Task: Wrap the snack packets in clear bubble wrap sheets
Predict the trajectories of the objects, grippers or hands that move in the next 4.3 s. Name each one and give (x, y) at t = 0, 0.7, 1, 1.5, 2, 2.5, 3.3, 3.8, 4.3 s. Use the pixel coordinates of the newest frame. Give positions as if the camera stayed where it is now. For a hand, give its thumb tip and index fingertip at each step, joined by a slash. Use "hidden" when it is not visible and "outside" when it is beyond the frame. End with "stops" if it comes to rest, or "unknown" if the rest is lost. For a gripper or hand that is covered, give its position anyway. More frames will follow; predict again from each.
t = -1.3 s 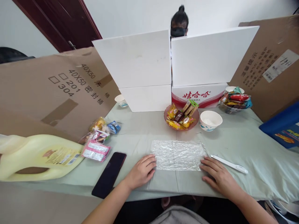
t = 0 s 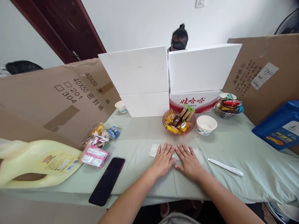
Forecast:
clear plastic wrap sheet: (175, 152) (185, 178) (184, 171) (180, 162) (181, 163) (182, 162) (184, 168) (180, 160) (185, 157)
left hand: (175, 158)/(175, 147) (182, 178)/(185, 173) (183, 195)/(189, 178) (180, 183)/(179, 164) (176, 167)/(178, 166) (178, 160)/(184, 155) (182, 169)/(186, 162) (177, 160)/(182, 151) (179, 161)/(181, 154)
right hand: (175, 164)/(175, 148) (209, 197)/(201, 191) (201, 186)/(195, 185) (181, 152)/(179, 147) (180, 151)/(178, 148) (184, 169)/(180, 160) (191, 180)/(186, 181) (184, 153)/(183, 156) (191, 148)/(190, 146)

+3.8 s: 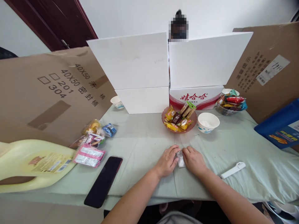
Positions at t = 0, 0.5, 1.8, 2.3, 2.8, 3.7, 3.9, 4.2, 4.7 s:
pink snack packet: (89, 156) (89, 156) (89, 156) (92, 156) (99, 144) (182, 167) (181, 167) (182, 167) (180, 166)
clear plastic wrap sheet: (89, 156) (89, 156) (89, 156) (92, 156) (99, 144) (183, 167) (183, 167) (187, 168) (178, 165)
white utility knife: (233, 170) (233, 170) (233, 170) (231, 171) (230, 173) (206, 175) (197, 174) (217, 168) (233, 171)
left hand: (178, 159)/(182, 150) (179, 160)/(181, 153) (178, 161)/(180, 155) (94, 155)/(86, 143) (107, 146)/(100, 142) (183, 177)/(185, 174) (181, 177)/(183, 171) (172, 163)/(173, 159) (157, 168)/(159, 165)
right hand: (184, 152)/(183, 154) (192, 146)/(191, 145) (200, 121)/(202, 122) unknown

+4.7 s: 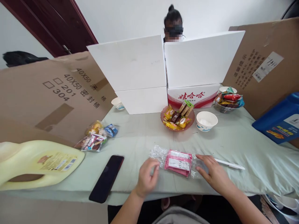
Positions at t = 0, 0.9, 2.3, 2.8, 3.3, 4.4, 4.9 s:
pink snack packet: (178, 162) (177, 161) (186, 121) (189, 119) stops
clear plastic wrap sheet: (177, 162) (176, 175) (167, 167) (168, 165) (175, 167) (166, 169) (165, 168)
left hand: (156, 165)/(158, 162) (170, 185)/(170, 181) (167, 186)/(167, 169) (163, 192)/(167, 174) (157, 192)/(162, 181) (142, 165)/(143, 161) (140, 163)/(140, 157)
right hand: (198, 167)/(196, 158) (182, 173)/(177, 158) (189, 124)/(181, 121) (197, 166)/(197, 161) (202, 177)/(200, 184) (190, 156)/(189, 149) (186, 151)/(187, 151)

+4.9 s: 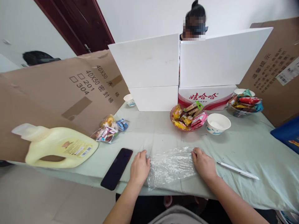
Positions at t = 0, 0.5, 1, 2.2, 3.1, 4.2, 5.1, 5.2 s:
clear plastic wrap sheet: (172, 166) (180, 164) (176, 164) (177, 158) (178, 163) (184, 159) (188, 161) (188, 161)
left hand: (148, 158)/(148, 152) (185, 182)/(185, 160) (158, 167)/(158, 151) (153, 152)/(154, 148) (169, 167)/(169, 158) (187, 192)/(191, 175) (180, 152)/(186, 152) (180, 152)/(186, 152)
right hand: (194, 152)/(194, 152) (208, 147)/(209, 144) (197, 179)/(194, 157) (200, 155)/(200, 156) (202, 191)/(200, 171) (183, 151)/(180, 145) (198, 155)/(197, 151) (201, 160)/(199, 156)

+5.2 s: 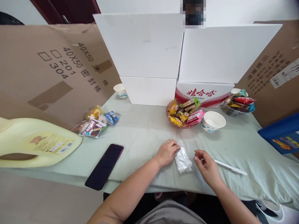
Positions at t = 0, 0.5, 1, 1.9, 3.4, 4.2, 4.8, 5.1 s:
clear plastic wrap sheet: (183, 158) (183, 160) (181, 160) (178, 152) hidden hidden hidden hidden
blue snack packet: (111, 118) (111, 118) (111, 118) (111, 118) (111, 118) (142, 114) (184, 149) (184, 150)
clear plastic wrap sheet: (111, 118) (111, 118) (111, 118) (111, 118) (111, 118) (143, 114) (184, 150) (185, 150)
white utility knife: (229, 167) (229, 167) (229, 167) (229, 167) (229, 167) (224, 169) (196, 155) (219, 161)
left hand: (175, 149)/(181, 149) (175, 150)/(182, 149) (177, 151)/(183, 149) (178, 151)/(177, 149) (171, 145)/(174, 142) (143, 119)/(146, 117) (184, 165)/(191, 161) (182, 153)/(183, 144)
right hand: (196, 158)/(194, 153) (188, 196)/(181, 183) (188, 171)/(183, 172) (181, 145)/(180, 146) unknown

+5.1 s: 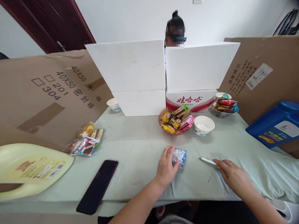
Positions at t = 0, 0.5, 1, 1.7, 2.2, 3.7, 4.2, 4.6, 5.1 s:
blue snack packet: (179, 157) (176, 160) (183, 161) (183, 165) (186, 164) (173, 160) (185, 126) (184, 127) (183, 127)
clear plastic wrap sheet: (179, 157) (171, 160) (183, 163) (183, 175) (182, 174) (179, 170) (177, 167) (177, 167) (179, 171)
white utility knife: (214, 164) (221, 168) stops
left hand: (177, 161)/(177, 150) (163, 156)/(160, 155) (176, 165)/(179, 157) (180, 194)/(178, 193) (185, 175)/(188, 161) (173, 166)/(175, 152) (187, 132)/(184, 123) (180, 129)/(182, 129) (175, 167)/(176, 156)
right hand: (218, 165)/(213, 161) (182, 160)/(180, 157) (200, 163)/(196, 158) (195, 181)/(195, 177) (194, 165)/(187, 155) (188, 170)/(185, 164) (189, 169)/(186, 165) (189, 168)/(186, 165) (188, 173)/(184, 165)

